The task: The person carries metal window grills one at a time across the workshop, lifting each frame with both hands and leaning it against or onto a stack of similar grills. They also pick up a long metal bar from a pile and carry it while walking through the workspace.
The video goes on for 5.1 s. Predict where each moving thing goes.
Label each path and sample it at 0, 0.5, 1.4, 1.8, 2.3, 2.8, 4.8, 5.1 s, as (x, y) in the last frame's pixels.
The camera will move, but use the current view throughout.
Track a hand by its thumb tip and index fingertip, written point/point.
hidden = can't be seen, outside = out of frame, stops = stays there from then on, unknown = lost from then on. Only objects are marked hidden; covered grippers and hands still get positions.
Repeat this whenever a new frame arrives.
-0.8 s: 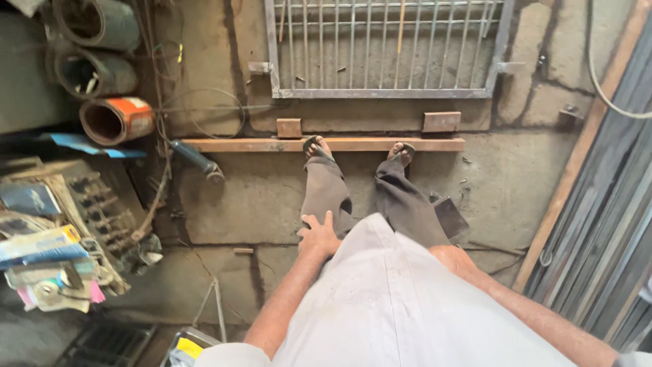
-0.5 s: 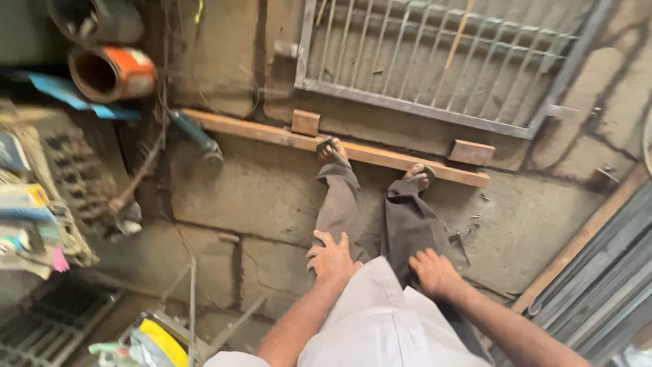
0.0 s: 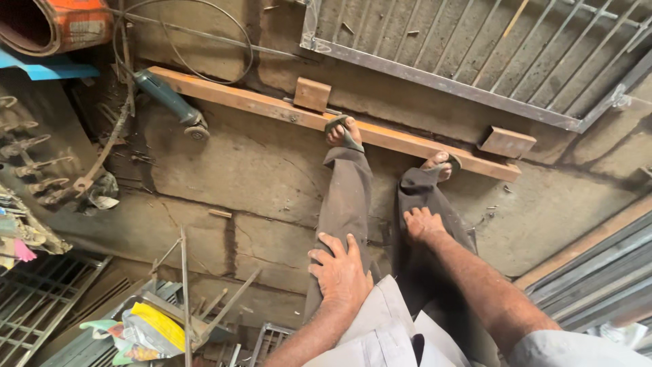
metal window grill: (484, 49) (484, 49) outside (491, 12) outside hidden hidden hidden
left hand: (366, 274)/(347, 234) (377, 250)/(360, 222) (404, 265)/(369, 234) (394, 259)/(360, 236) (399, 243)/(371, 217) (396, 180)/(379, 168) outside unknown
right hand: (408, 231)/(407, 214) (432, 174)/(435, 157) (432, 100)/(444, 56) (436, 96)/(443, 66) (445, 97)/(454, 73) unknown

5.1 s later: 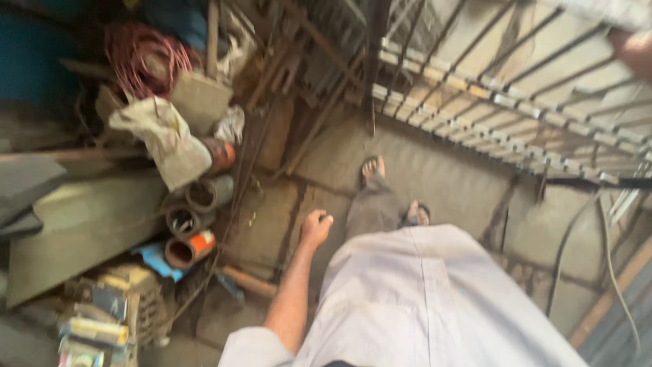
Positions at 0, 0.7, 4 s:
metal window grill: hidden (519, 81) (525, 234)
left hand: (335, 213)/(327, 206) (361, 59)/(374, 54) (433, 224)/(385, 219)

